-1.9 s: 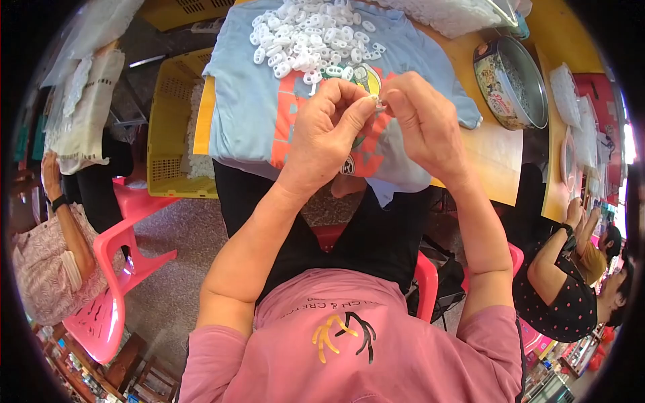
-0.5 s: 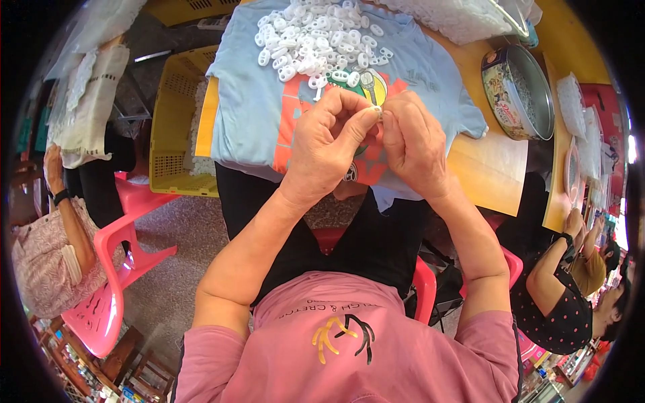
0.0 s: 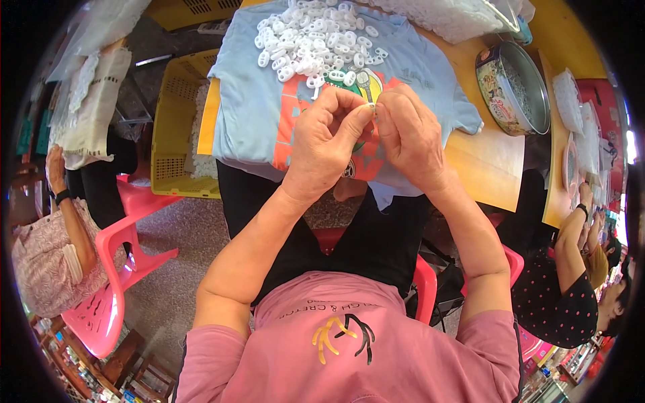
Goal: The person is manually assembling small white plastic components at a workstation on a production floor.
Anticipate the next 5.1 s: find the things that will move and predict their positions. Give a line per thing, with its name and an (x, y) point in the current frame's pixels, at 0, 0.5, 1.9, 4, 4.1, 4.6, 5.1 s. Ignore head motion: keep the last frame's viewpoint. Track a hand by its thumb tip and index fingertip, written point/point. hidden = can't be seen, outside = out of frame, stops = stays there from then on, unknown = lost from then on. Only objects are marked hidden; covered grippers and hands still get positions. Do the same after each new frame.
white oval plastic piece: (371, 105) (370, 104) (363, 98) (373, 97) (376, 98) (381, 112) (372, 126)
white oval plastic piece: (350, 79) (350, 79) (393, 93) (384, 91) (387, 91) (397, 104) (385, 119)
left hand: (368, 111)/(364, 112) (364, 108)/(362, 110) (361, 101)/(358, 104) (370, 99)/(370, 97) (372, 99)/(372, 97) (372, 109)/(371, 98) (373, 134)/(355, 110)
right hand: (379, 108)/(382, 106) (378, 106)/(380, 107) (404, 93)/(383, 81) (392, 96)/(381, 81) (394, 96)/(383, 81) (406, 105)/(389, 88) (396, 119)/(374, 103)

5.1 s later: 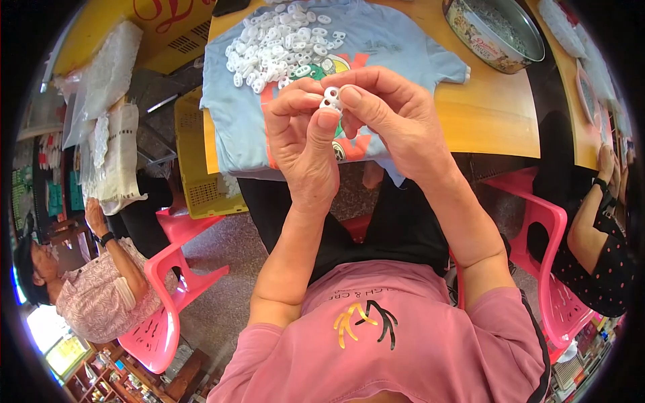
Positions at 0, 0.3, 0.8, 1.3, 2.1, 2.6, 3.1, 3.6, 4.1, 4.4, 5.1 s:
white oval plastic piece: (329, 106) (325, 119) hidden hidden hidden hidden hidden hidden hidden hidden hidden
white oval plastic piece: (332, 96) (325, 109) (331, 120) (247, 67) hidden hidden hidden hidden hidden hidden hidden
white oval plastic piece: hidden hidden hidden hidden hidden hidden (328, 64) (344, 84) (353, 94) (358, 104) (366, 101)
left hand: (329, 113)/(308, 97) (322, 120)/(323, 72) (336, 132)/(345, 91) (340, 98)/(341, 76) (357, 120)/(377, 118) (357, 121)/(374, 121) (322, 82)/(328, 77) (333, 84)/(341, 87) (339, 90)/(346, 93) (346, 98)/(360, 100) (362, 104)/(364, 103)
right hand: (347, 92)/(327, 85) (344, 105)/(323, 98) (350, 117)/(332, 108) (253, 61)/(253, 58) (320, 72)/(316, 64) (317, 56)/(313, 49) (339, 59)/(345, 62) (357, 75)/(351, 83) (365, 86)/(358, 85) (374, 95)/(363, 87) (382, 101)/(384, 96)

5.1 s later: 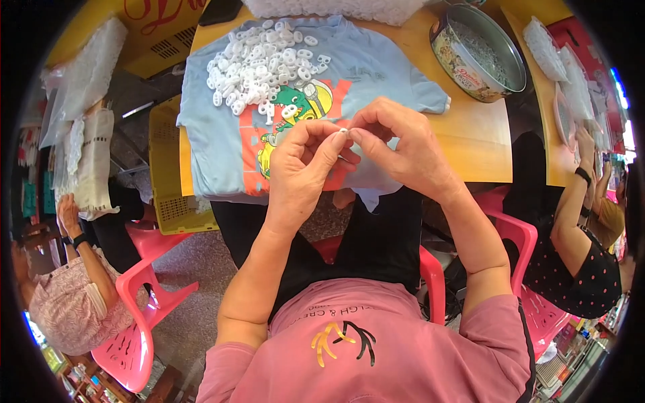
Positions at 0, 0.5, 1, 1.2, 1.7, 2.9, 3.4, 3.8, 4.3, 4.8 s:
white oval plastic piece: (344, 131) (342, 136) (340, 135) (340, 135) (340, 134) (297, 123) (273, 121) (284, 122) (327, 139) (324, 139)
small metal spring: hidden hidden hidden hidden hidden (335, 151) (321, 150) (339, 122) (353, 115) (351, 117)
left hand: (340, 135)/(342, 133) (334, 138)/(335, 135) (332, 139)/(334, 134) (332, 139)/(335, 134) (331, 137)/(334, 134) (288, 127)/(294, 117) (262, 126)/(275, 116) (276, 129)/(285, 117) (321, 143)/(322, 133) (318, 143)/(319, 133)
right hand: (360, 132)/(362, 126) (381, 91)/(376, 80) (378, 89)/(378, 81) (368, 85)/(369, 78) (375, 87)/(377, 81) (382, 106)/(379, 99) (338, 150)/(337, 142) (351, 127)/(355, 118) (365, 117)/(356, 105) (359, 122)/(349, 102)

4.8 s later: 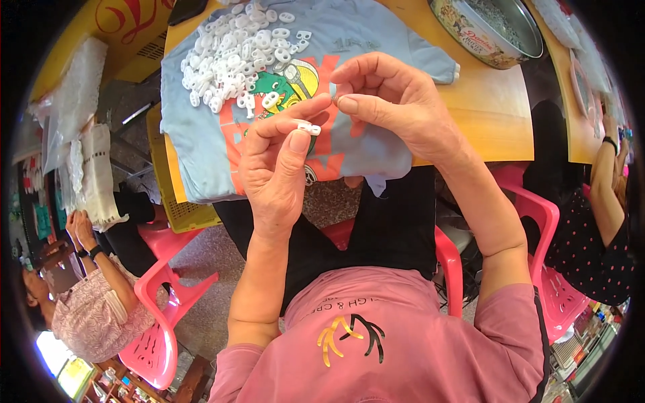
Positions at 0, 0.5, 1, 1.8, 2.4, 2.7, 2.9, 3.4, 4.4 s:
white oval plastic piece: (308, 128) (305, 122) (319, 116) (321, 117) (311, 113) (313, 110) (313, 110) (307, 108) (328, 117)
small metal spring: (335, 99) (324, 101) (304, 109) (308, 111) (305, 108) (312, 115) (316, 120) (309, 110) (328, 122)
left hand: (302, 133)/(301, 121) (294, 128)/(297, 118) (311, 122)/(311, 114) (317, 122)/(315, 114) (309, 119)/(310, 118) (302, 113)/(305, 111) (303, 117)/(305, 112) (301, 116)/(302, 110) (324, 121)/(325, 122)
right hand: (347, 102)/(334, 80) (337, 90)/(331, 88) (325, 101)/(321, 105) (326, 103)/(324, 104) (320, 108)/(320, 105) (327, 100)/(319, 99) (333, 111)/(323, 105) (323, 112)/(319, 111) (338, 109)/(347, 103)

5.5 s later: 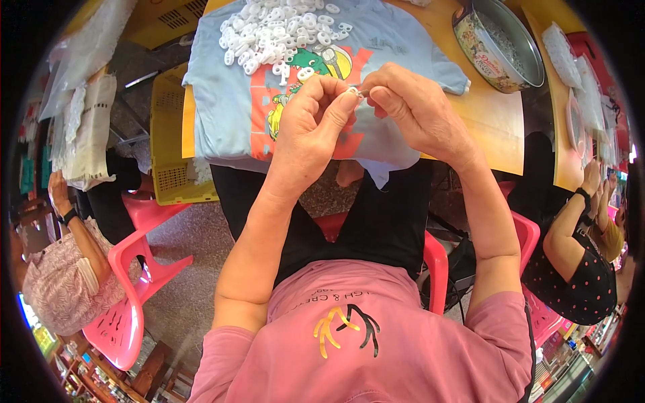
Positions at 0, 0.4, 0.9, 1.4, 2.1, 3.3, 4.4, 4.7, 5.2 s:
left hand: (354, 96)/(352, 99) (357, 99)/(353, 103) (356, 97)/(354, 101) (361, 101)/(355, 103) (357, 103)/(352, 105) (358, 107)/(353, 110) (351, 98)/(352, 95) (359, 94)/(362, 88) (350, 88)/(351, 90)
right hand: (374, 92)/(374, 91) (373, 91)/(378, 90) (365, 90)/(372, 87) (372, 96)/(377, 91) (370, 99)/(378, 98) (370, 105)/(377, 102) (367, 107)/(367, 105) (372, 100)/(371, 99) (378, 94)/(370, 105)

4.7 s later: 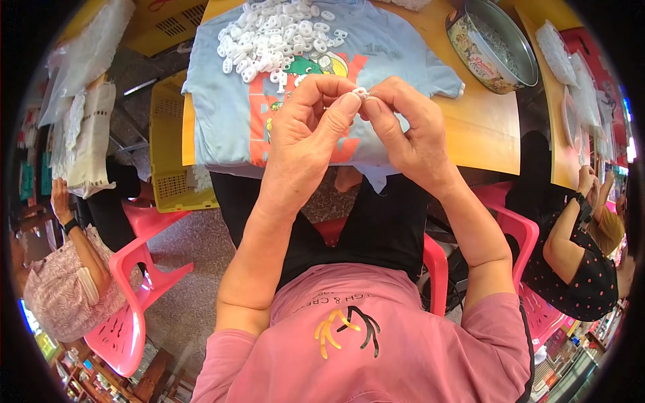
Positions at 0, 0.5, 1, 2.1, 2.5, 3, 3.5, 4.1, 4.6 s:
white oval plastic piece: (360, 94) (354, 97) (360, 100) (269, 110) (268, 102) (301, 83) (334, 78) stops
white oval plastic piece: (301, 80) (301, 80) (301, 80) (298, 83) (299, 84) (333, 67) (352, 70) stops
left hand: (357, 100)/(359, 94) (348, 94)/(348, 96) (352, 102)/(351, 102) (264, 114)/(266, 113) (261, 107)/(267, 106) (292, 88)/(301, 88) (326, 80)/(334, 83) stops
right hand: (370, 106)/(368, 104) (375, 100)/(368, 111) (373, 102)/(370, 115) (313, 80)/(315, 71) (312, 83)/(311, 72) (347, 65)/(338, 59) (368, 67)/(351, 60) stops

